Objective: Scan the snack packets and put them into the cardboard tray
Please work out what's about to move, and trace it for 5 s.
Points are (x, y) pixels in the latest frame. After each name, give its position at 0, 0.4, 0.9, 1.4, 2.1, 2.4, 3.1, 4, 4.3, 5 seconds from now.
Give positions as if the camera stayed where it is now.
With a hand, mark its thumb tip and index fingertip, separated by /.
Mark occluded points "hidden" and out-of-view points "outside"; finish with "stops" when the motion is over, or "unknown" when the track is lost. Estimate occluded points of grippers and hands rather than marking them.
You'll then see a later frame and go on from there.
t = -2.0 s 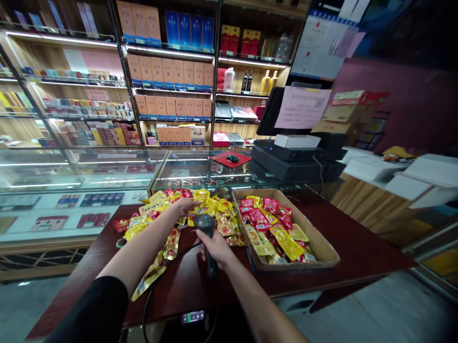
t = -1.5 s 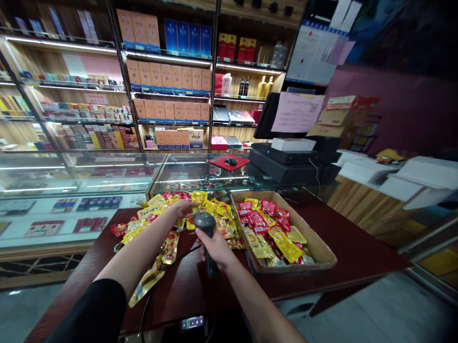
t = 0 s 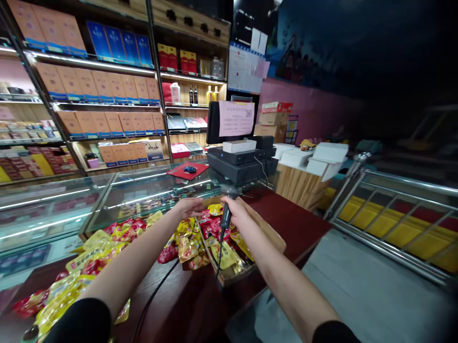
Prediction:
black barcode scanner: (228, 205) (185, 222) (142, 272) (144, 269) (173, 251) (172, 257) (159, 262) (158, 264) (168, 239) (234, 206)
gold snack packet: (116, 300) (116, 300) (124, 287) (134, 275) (151, 254) (153, 250) (152, 227) (153, 227) (153, 231) (217, 211)
left hand: (204, 199)/(202, 199) (158, 217)/(158, 214) (124, 286)/(131, 272) (143, 283)/(136, 258) (147, 256)/(141, 246) (147, 244)/(143, 244) (154, 227)/(147, 227) (152, 230)/(146, 230) (153, 233)/(147, 233) (212, 204)/(209, 202)
right hand: (221, 198)/(222, 199) (175, 217)/(176, 216) (128, 273)/(133, 271) (134, 271)/(137, 266) (162, 255)/(165, 250) (159, 260)/(164, 255) (142, 259)/(151, 259) (142, 262)/(150, 265) (159, 239)/(161, 237) (229, 200)/(229, 200)

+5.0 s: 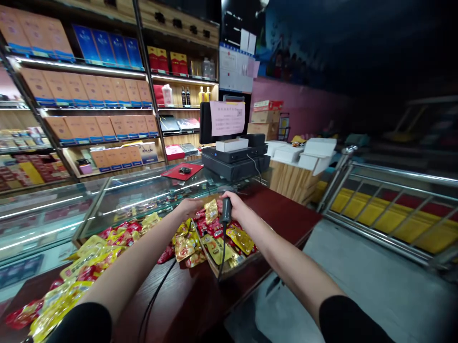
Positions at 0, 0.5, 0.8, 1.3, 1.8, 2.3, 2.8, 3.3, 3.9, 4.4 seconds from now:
black barcode scanner: (228, 203) (201, 211) (166, 235) (131, 273) (137, 265) (164, 257) (175, 245) (167, 230) (159, 263) (157, 270)
red snack packet: (110, 291) (110, 291) (110, 291) (110, 291) (124, 278) (138, 265) (152, 246) (157, 248) (147, 229) (150, 229)
left hand: (206, 203)/(203, 201) (181, 216)/(179, 214) (119, 252)/(123, 244) (102, 291)/(105, 274) (105, 287)/(115, 275) (128, 252)/(132, 250) (143, 258)/(138, 252) (159, 253)/(160, 255) (153, 234)/(146, 235) (155, 231)/(147, 233)
right hand: (222, 198)/(222, 198) (194, 206)/(192, 207) (156, 234)/(155, 233) (121, 273)/(122, 270) (131, 265)/(132, 259) (157, 260)/(155, 255) (168, 246)/(170, 239) (160, 233)/(159, 228) (145, 261)/(149, 262) (140, 273)/(145, 272)

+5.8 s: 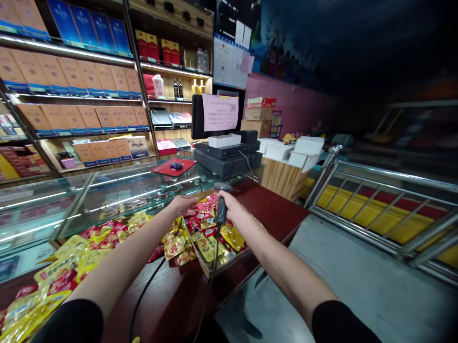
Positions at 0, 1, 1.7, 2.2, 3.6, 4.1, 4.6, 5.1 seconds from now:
black barcode scanner: (222, 203) (140, 276) (153, 253) (155, 246) (153, 245) (144, 286) (140, 282) (141, 277)
red snack packet: (205, 209) (196, 215) stops
gold snack packet: hidden outside (109, 279) (119, 256) (127, 247) (128, 240) (126, 244) (127, 247)
left hand: (202, 198)/(198, 199) outside (125, 267)/(129, 258) (125, 259)/(126, 237) (134, 228)/(131, 224) (138, 236)/(132, 234) (135, 239)/(127, 240) (135, 237)/(130, 239)
right hand: (215, 195)/(215, 194) (127, 279)/(127, 279) (146, 252)/(142, 252) (142, 254)/(145, 247) (141, 247)/(146, 243) (126, 283)/(135, 283) (121, 278)/(132, 281) (124, 273)/(132, 276)

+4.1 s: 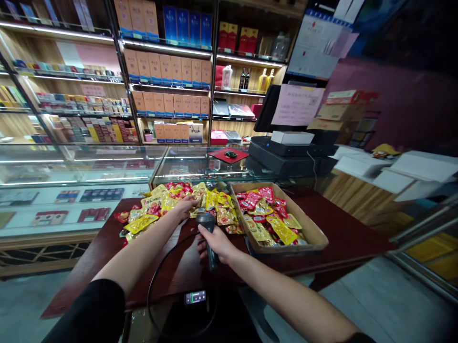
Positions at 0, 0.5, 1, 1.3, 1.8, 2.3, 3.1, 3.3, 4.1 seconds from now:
black barcode scanner: (208, 232) (207, 229) (208, 226) (208, 225) (224, 202) (279, 192) (214, 197) (214, 200) (212, 215)
gold snack packet: (198, 198) (197, 201) (198, 203) (197, 204) (210, 206) (261, 192) (256, 195) stops
yellow snack packet: hidden hidden hidden hidden hidden hidden (178, 210) (180, 208) (191, 217)
left hand: (202, 199)/(197, 197) (200, 201)/(195, 199) (200, 199)/(196, 199) (200, 199)/(196, 200) (212, 199)/(208, 198) (259, 185)/(256, 183) (189, 190)/(189, 188) (180, 211)/(179, 201) (191, 218)/(188, 212)
right hand: (198, 224)/(201, 228) (197, 220)/(200, 226) (198, 218)/(201, 223) (197, 217)/(201, 222) (218, 195)/(219, 199) (274, 184)/(275, 186) (208, 191)/(209, 193) unknown

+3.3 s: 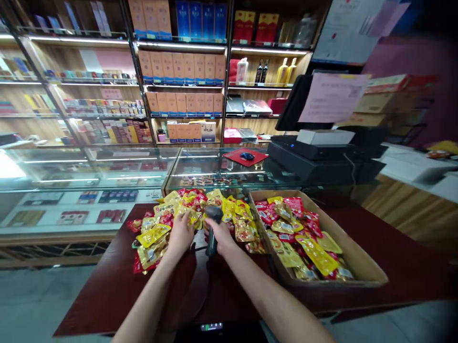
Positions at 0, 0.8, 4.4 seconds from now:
black barcode scanner: (231, 214) (230, 233) (321, 228)
yellow snack packet: (193, 220) (206, 233) (292, 214)
left hand: (193, 223)/(192, 211) (206, 234)/(202, 225) (303, 220)/(295, 217)

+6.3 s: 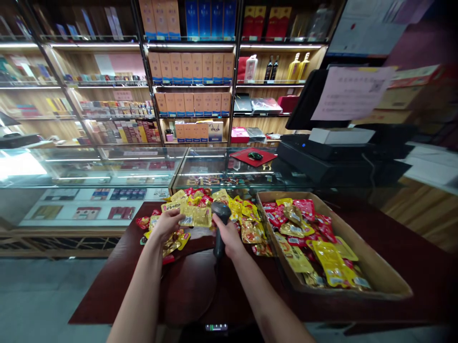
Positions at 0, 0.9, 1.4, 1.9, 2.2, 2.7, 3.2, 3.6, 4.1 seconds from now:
black barcode scanner: (220, 223) (257, 229) (228, 238) (223, 243) (223, 244) (224, 243) (233, 236) (255, 216) (370, 233)
flat gold snack packet: (195, 216) (230, 225) (225, 203) (224, 206) (224, 205) (225, 206) (229, 210) (234, 213) (334, 220)
left hand: (188, 216)/(186, 212) (224, 221)/(221, 216) (220, 205)/(216, 201) (218, 209)/(212, 206) (220, 209)/(214, 206) (221, 210)/(216, 206) unknown
right hand: (213, 214)/(213, 218) (249, 221)/(249, 219) (220, 234)/(221, 233) (215, 238)/(216, 237) (215, 239)/(215, 238) (215, 238)/(216, 238) (225, 229)/(225, 228) (249, 205)/(247, 207) (362, 216)/(352, 219)

